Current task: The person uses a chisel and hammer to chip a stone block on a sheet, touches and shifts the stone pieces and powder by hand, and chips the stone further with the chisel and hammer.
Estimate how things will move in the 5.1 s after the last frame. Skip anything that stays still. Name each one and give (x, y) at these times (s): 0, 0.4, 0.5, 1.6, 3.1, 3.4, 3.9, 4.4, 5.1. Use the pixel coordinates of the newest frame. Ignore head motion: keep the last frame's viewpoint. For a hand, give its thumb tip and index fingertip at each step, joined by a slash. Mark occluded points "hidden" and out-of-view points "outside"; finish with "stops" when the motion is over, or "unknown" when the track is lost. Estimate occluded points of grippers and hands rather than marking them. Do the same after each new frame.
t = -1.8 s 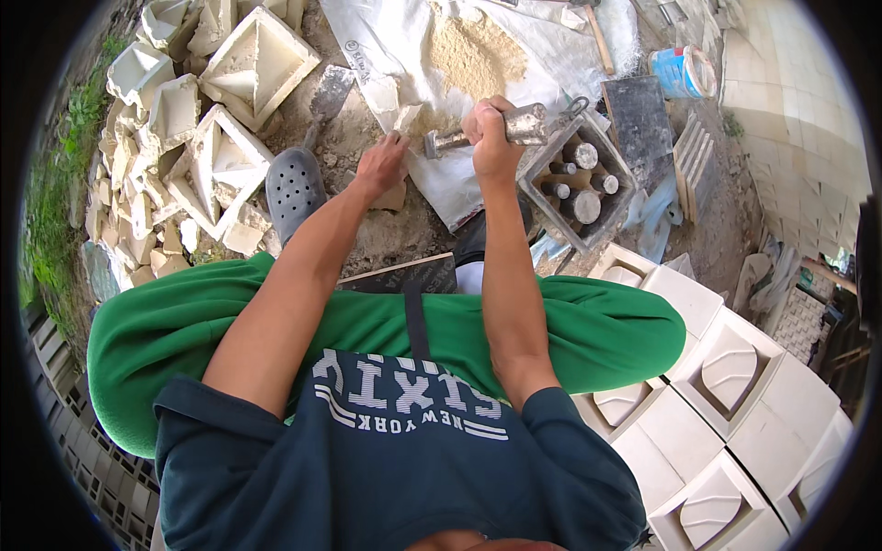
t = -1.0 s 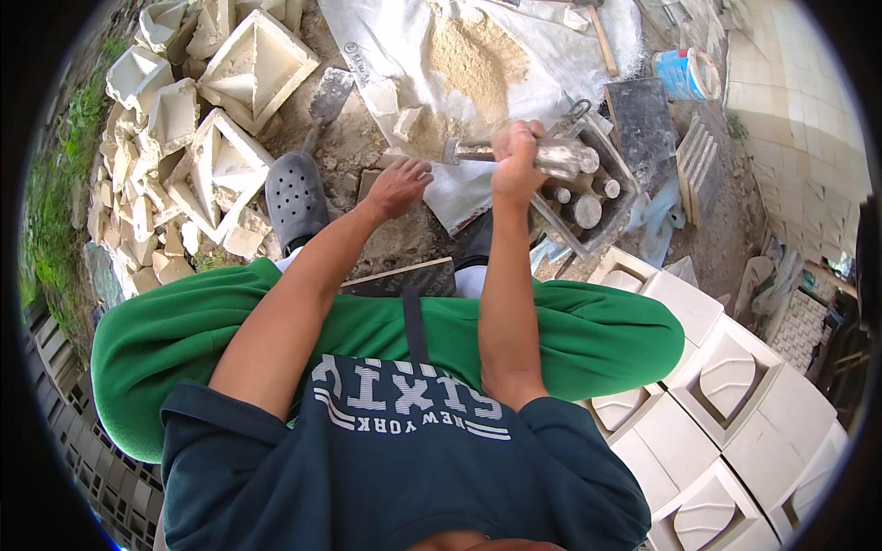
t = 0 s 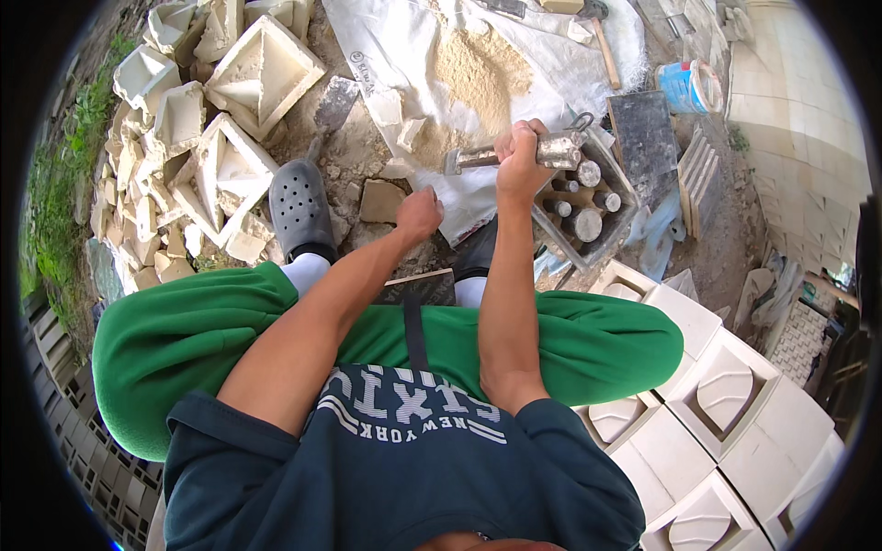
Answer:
metal tamping tool with a square head: (515, 156) (515, 153) (516, 148) (540, 153) (565, 175) (564, 177) (559, 187) (544, 150) (519, 134)
left hand: (439, 204)/(432, 203) (433, 201)/(429, 189) (433, 201)/(430, 188) (428, 179)/(420, 178) (444, 176)/(452, 151) (447, 165)/(460, 143) (437, 172)/(439, 142) (419, 161)/(420, 127) (419, 152)/(420, 134)
right hand: (520, 130)/(516, 142) (521, 127)/(523, 148) (526, 124)/(527, 143) (542, 124)/(537, 141) (580, 156)/(575, 169) (580, 156)/(578, 172) (573, 164)/(571, 186) (553, 123)/(548, 141) (527, 112)/(527, 129)

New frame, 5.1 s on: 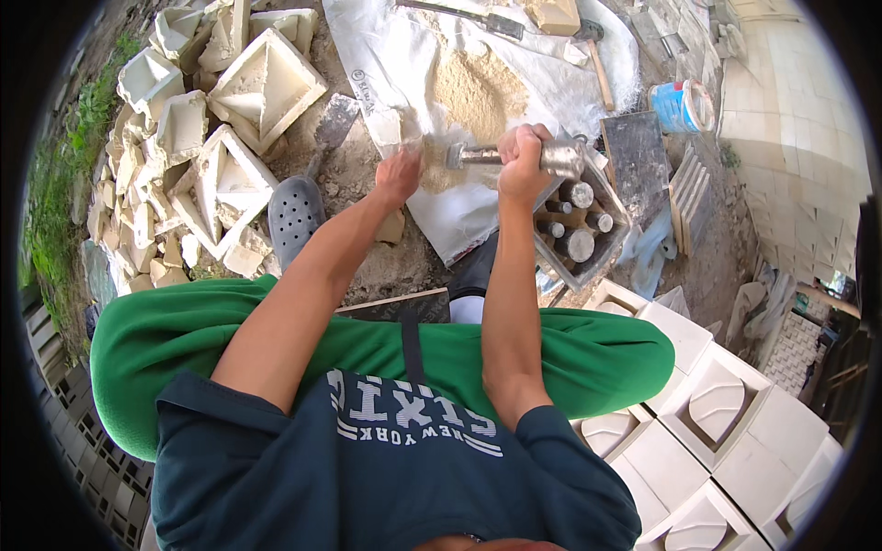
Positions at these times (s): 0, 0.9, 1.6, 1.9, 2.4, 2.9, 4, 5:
metal tamping tool with a square head: (517, 157) (499, 175) (484, 165) (497, 184) (495, 181) (506, 191) (500, 179) (511, 198)
small cream stone chunk: (411, 146) (393, 150) (391, 153) stops
left hand: (416, 170)/(418, 152) (391, 169)/(404, 149) (395, 180)/(401, 163) (404, 195)/(408, 180) (397, 192)/(403, 177) (397, 188)/(403, 177) (398, 191)/(402, 184) (398, 192)/(405, 175)
right hand: (525, 135)/(525, 152) (497, 146)/(495, 163) (480, 143)/(478, 160) (497, 156)/(497, 175) (491, 161)/(488, 177) (506, 161)/(509, 184) (508, 162)/(511, 182) (513, 171)/(515, 195)

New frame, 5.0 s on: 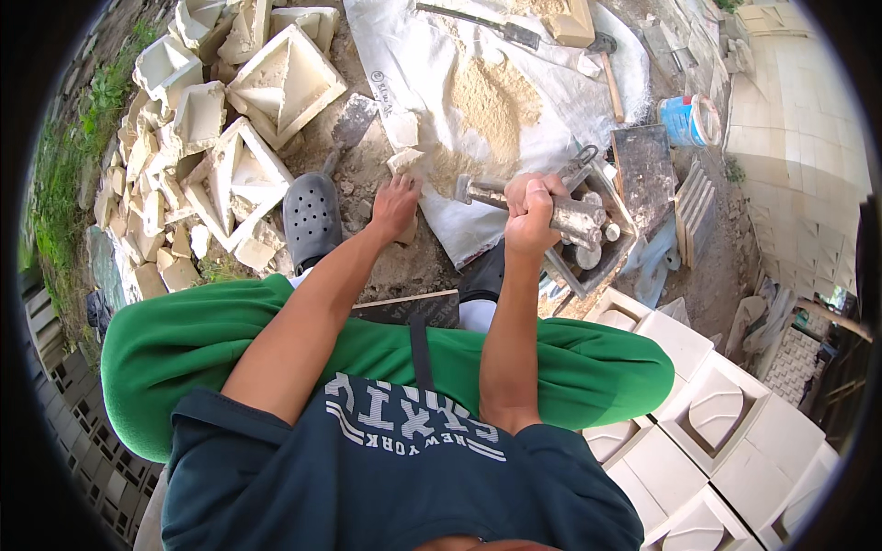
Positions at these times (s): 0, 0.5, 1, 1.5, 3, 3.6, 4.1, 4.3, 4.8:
metal tamping tool with a square head: (526, 205) (516, 176) (524, 177) (540, 186) (523, 190) (517, 196) (532, 192) (501, 181) (515, 172)
right hand: (529, 179)/(530, 202) (528, 154)/(528, 174) (528, 153)/(523, 171) (546, 161)/(541, 173) (521, 168)/(519, 184) (514, 165)/(513, 180) (521, 167)/(521, 186) (492, 162)/(491, 176) (512, 153)/(511, 165)

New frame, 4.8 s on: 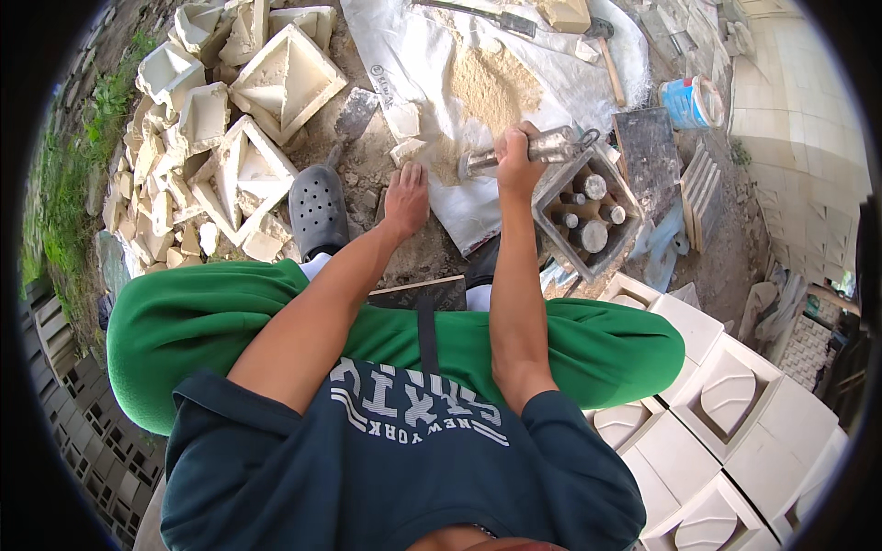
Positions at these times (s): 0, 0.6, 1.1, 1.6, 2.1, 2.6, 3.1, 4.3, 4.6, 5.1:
metal tamping tool with a square head: (517, 153) (562, 187) (564, 179) (558, 196) (561, 192) (570, 191) (565, 191) (570, 203) (538, 177) (524, 163)
small cream stone chunk: (407, 152) (407, 152) (407, 152) (407, 152) (407, 152) (407, 152) (407, 152) (467, 159) (457, 159) (458, 159)
left hand: (424, 197)/(424, 170) (463, 184)/(461, 178) (456, 172)/(458, 169) (458, 169)/(456, 145) (480, 190)/(473, 159) (482, 199)/(474, 159) (467, 175)/(474, 151) (456, 170)/(459, 155) stops
right hand: (513, 134)/(512, 147) (588, 171)/(587, 188) (588, 162)/(587, 175) (564, 176)/(555, 185) (575, 173)/(563, 178) (586, 175)/(576, 184) (583, 171)/(574, 180) (590, 183)/(584, 207) (545, 156)/(547, 181) (531, 144)/(527, 161)

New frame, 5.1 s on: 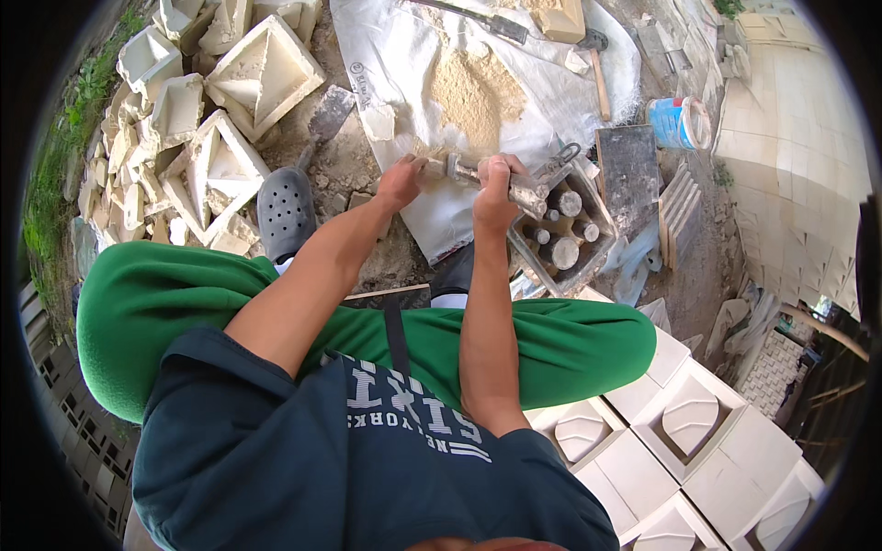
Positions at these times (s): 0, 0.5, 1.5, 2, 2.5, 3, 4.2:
metal tamping tool with a square head: (496, 183) (561, 232) (530, 242) (536, 231) (539, 238) (540, 228) (530, 203)
left hand: (428, 174)/(427, 165) (456, 192)/(461, 181) (527, 162)/(532, 153) (511, 162)/(513, 158) (437, 180)/(458, 167) (427, 171)/(446, 156) (426, 166)/(428, 159)
right hand: (505, 164)/(499, 181) (587, 222)/(574, 242) (523, 212)/(517, 227) (533, 203)/(523, 215) (540, 207)/(531, 215) (563, 219)/(556, 238) (540, 184)/(535, 204)

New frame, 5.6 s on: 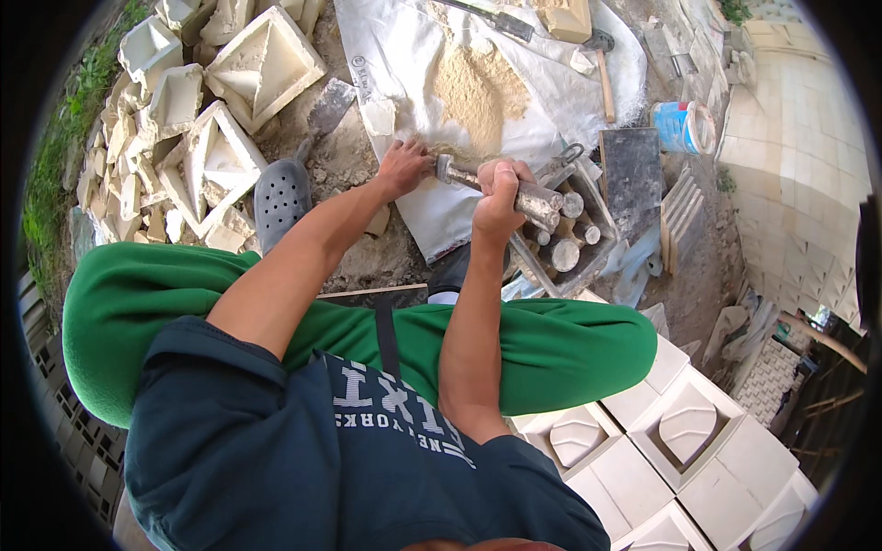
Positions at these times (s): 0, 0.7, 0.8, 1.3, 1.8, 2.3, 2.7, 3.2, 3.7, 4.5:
metal tamping tool with a square head: (498, 189) (523, 203) (514, 197) (503, 188) (503, 190) (493, 187) (497, 185) (505, 195) (506, 195) (529, 205)
right hand: (504, 169)/(496, 184) (529, 181)/(523, 203) (524, 178)/(515, 196) (515, 171)/(507, 186) (511, 169)/(502, 184) (505, 168)/(501, 189) (504, 166)/(496, 181) (513, 171)/(507, 193) (508, 172)/(505, 194) (548, 188)/(542, 209)

